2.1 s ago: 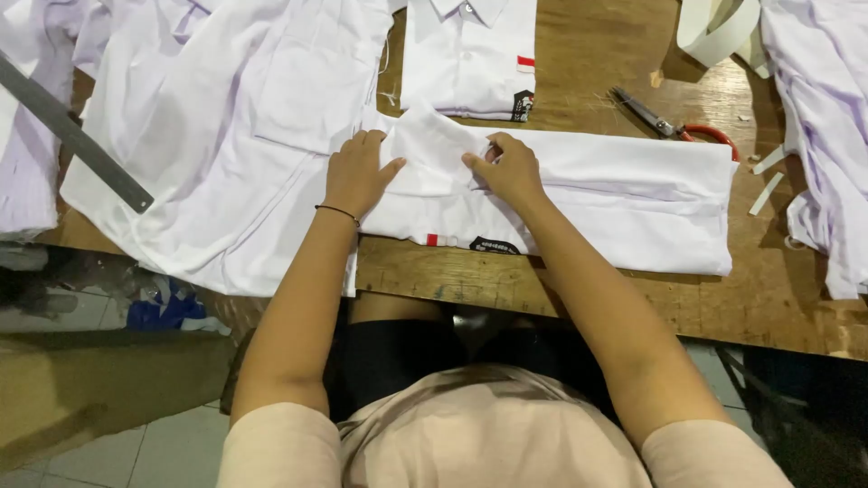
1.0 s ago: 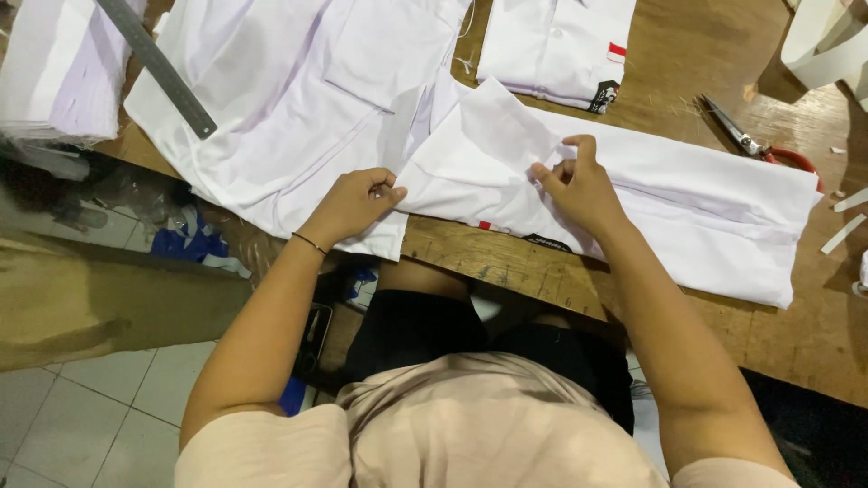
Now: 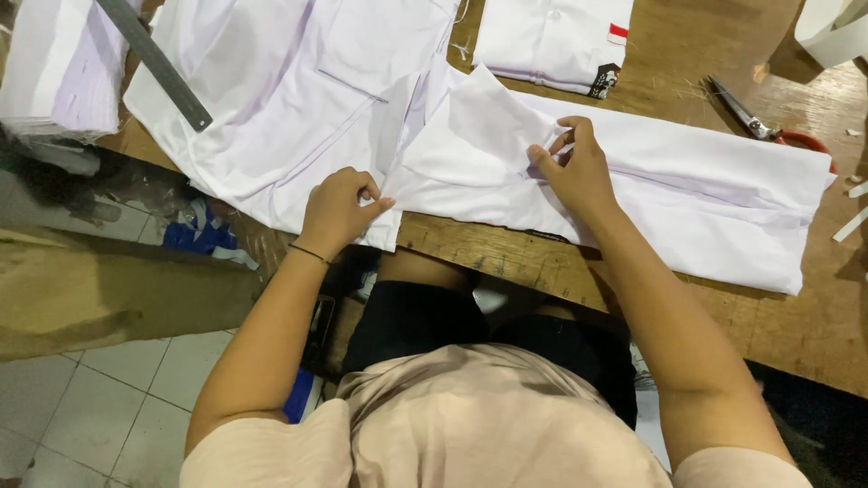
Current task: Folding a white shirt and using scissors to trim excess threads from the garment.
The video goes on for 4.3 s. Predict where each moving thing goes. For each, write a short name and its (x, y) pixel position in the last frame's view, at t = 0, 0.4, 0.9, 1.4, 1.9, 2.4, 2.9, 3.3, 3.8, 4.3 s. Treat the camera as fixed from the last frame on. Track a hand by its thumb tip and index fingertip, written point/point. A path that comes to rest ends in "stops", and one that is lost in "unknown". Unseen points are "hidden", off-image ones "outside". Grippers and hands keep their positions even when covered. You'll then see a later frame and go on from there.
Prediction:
left hand: (388, 204)/(376, 201) (395, 157)/(398, 141) (393, 190)/(391, 155) (413, 177)/(414, 156) (458, 141)/(472, 98) (446, 153)/(465, 117) (448, 158)/(465, 120) (445, 155)/(464, 119) (448, 154)/(463, 122) (452, 149)/(462, 119)
right hand: (534, 151)/(561, 127) (535, 150)/(547, 140) (549, 133)/(557, 125) (550, 128)/(560, 119) (549, 133)/(551, 125) (564, 135)/(561, 125) (519, 144)/(515, 129) (571, 101)/(581, 99) (565, 97)/(568, 92) (558, 121)/(569, 109)

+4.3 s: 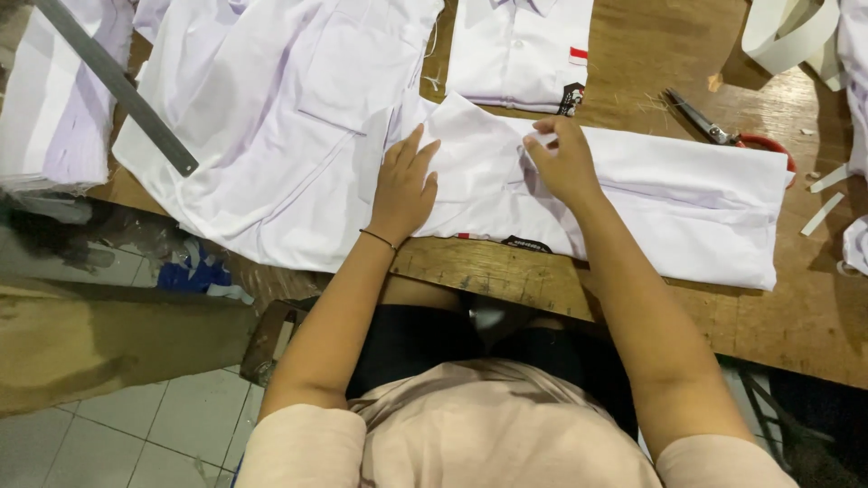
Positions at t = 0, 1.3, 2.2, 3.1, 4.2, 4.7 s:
left hand: (429, 174)/(436, 145) (404, 174)/(425, 171) (409, 136)/(423, 143) (396, 166)/(422, 182) (517, 188)/(516, 157) (524, 195)/(522, 158)
right hand: (528, 140)/(538, 128) (511, 206)/(497, 202) (528, 178)/(509, 178) (527, 191)/(515, 194) (601, 234)/(614, 205) (762, 225)/(800, 225)

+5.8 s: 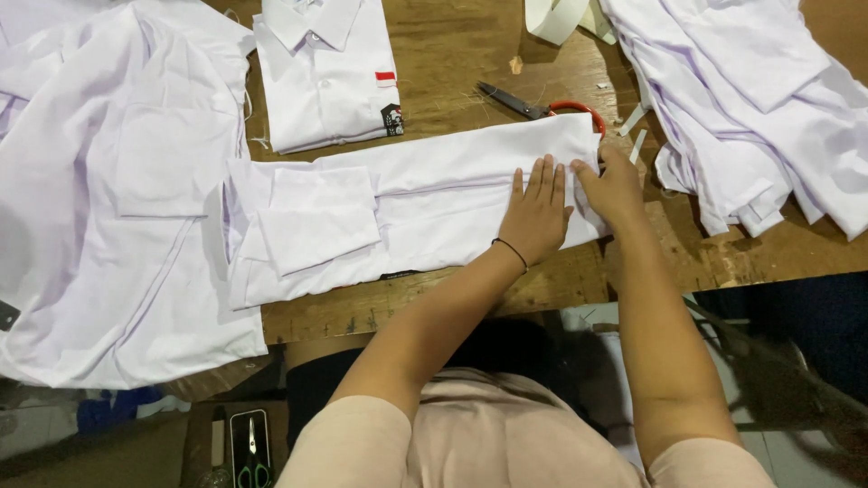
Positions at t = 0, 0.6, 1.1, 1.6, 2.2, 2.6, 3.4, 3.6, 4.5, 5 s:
white shirt with flag and badge patches: (420, 207) (419, 204) (390, 210) (392, 207) (385, 211) stops
left hand: (571, 206)/(562, 169) (550, 202)/(555, 153) (483, 131)/(507, 134) (500, 128)/(541, 81) (469, 151)/(504, 135) (505, 172)/(485, 174) (482, 165)/(487, 164) (463, 162)/(466, 161) (490, 212)/(506, 179) (485, 225)/(498, 205)
right hand: (572, 163)/(586, 166) (581, 164)/(595, 154) (503, 184)/(506, 154) (475, 243)/(494, 192) (526, 235)/(507, 206) (509, 249)/(501, 213) (505, 249)/(496, 214) (506, 247)/(496, 215) (493, 252)/(499, 223) (597, 127)/(593, 136)

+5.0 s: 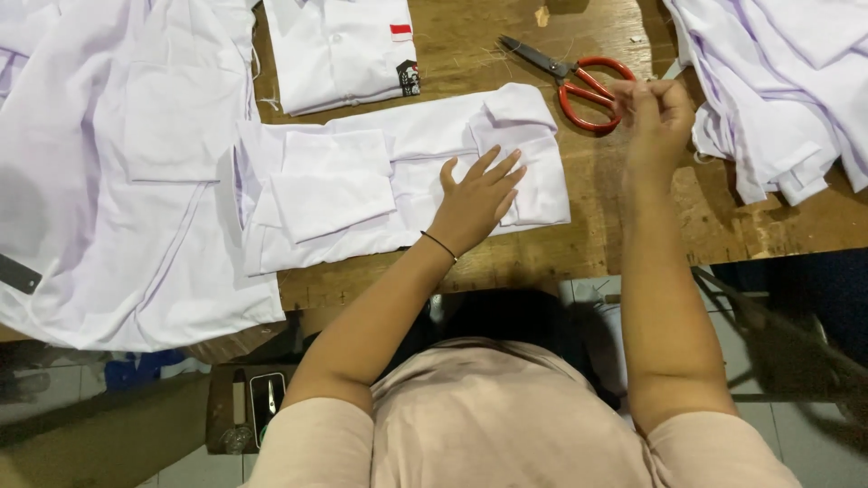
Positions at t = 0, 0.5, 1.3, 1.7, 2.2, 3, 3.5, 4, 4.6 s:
left hand: (509, 194)/(523, 172) (509, 191)/(522, 173) (509, 95)/(520, 91) (510, 112)/(509, 87) (493, 99)/(508, 94) (481, 107)/(471, 120) (527, 99)/(508, 99) (534, 88)/(539, 82) (549, 141)/(546, 107)
right hand: (639, 86)/(634, 96) (567, 95)/(565, 99) (541, 161)/(555, 129) (543, 107)/(540, 99) (543, 120)/(543, 119) (544, 142)/(536, 135) (530, 157)/(541, 134) (522, 195)/(540, 161) (538, 176)/(567, 139)

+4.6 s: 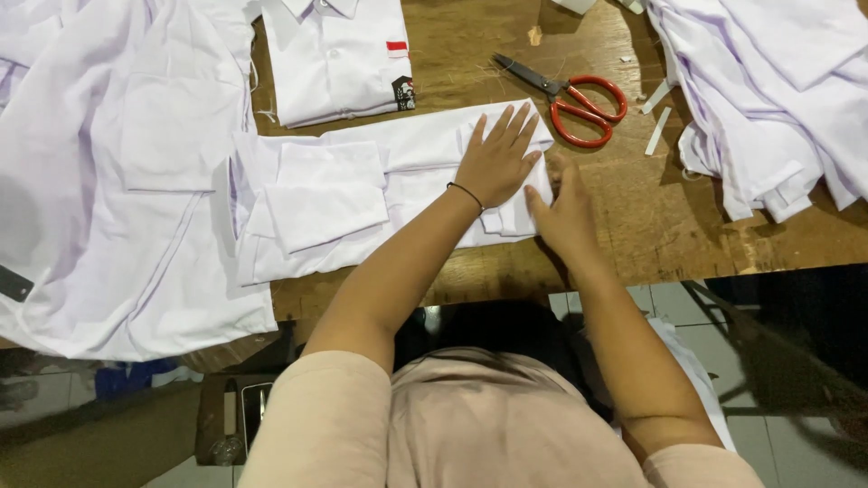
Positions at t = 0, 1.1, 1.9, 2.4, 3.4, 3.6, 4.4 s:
white shirt with flag and badge patches: (391, 190) (297, 201) (291, 191) (306, 192) (298, 198) stops
left hand: (539, 153)/(535, 120) (251, 122)/(275, 128) (225, 159)/(240, 157) (233, 168)/(241, 160) (241, 163)/(253, 162) (248, 166)/(258, 165) (226, 144)/(234, 129)
right hand: (528, 187)/(556, 151) (261, 175)/(259, 149) (279, 314)/(299, 255) (357, 284)/(372, 236) (268, 280)/(223, 253) (276, 275)/(234, 255) (273, 275)/(238, 256)

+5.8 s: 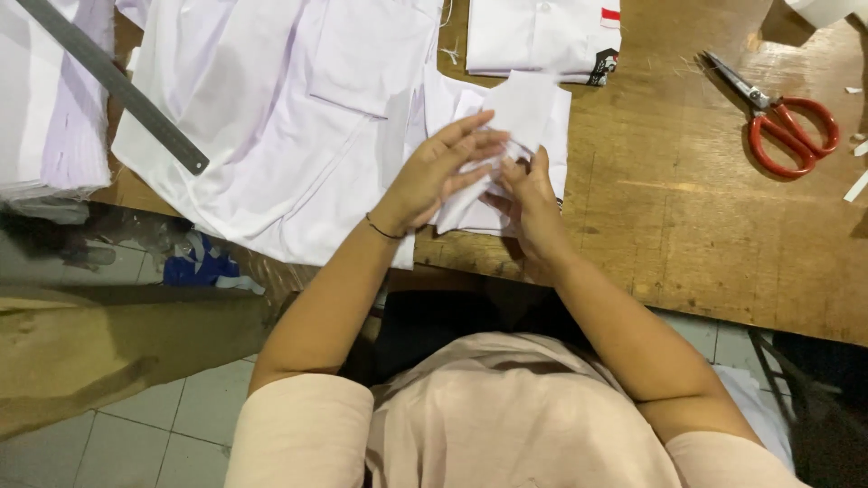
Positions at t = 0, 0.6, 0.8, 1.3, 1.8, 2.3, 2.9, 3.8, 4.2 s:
left hand: (475, 139)/(490, 113) (482, 149)/(482, 117) (493, 148)/(488, 118) (499, 105)/(493, 112) (498, 123)/(489, 97) (433, 105)/(451, 111) (434, 115)/(442, 104) (432, 99)/(446, 123) (464, 174)/(450, 128)
right hand: (504, 159)/(511, 136) (538, 167)/(535, 161) (536, 160)/(533, 152) (517, 168)/(531, 146) (530, 154)/(531, 151) (447, 176)/(463, 129) (484, 75)/(474, 60) (433, 75)/(441, 80) (432, 81)/(440, 77)

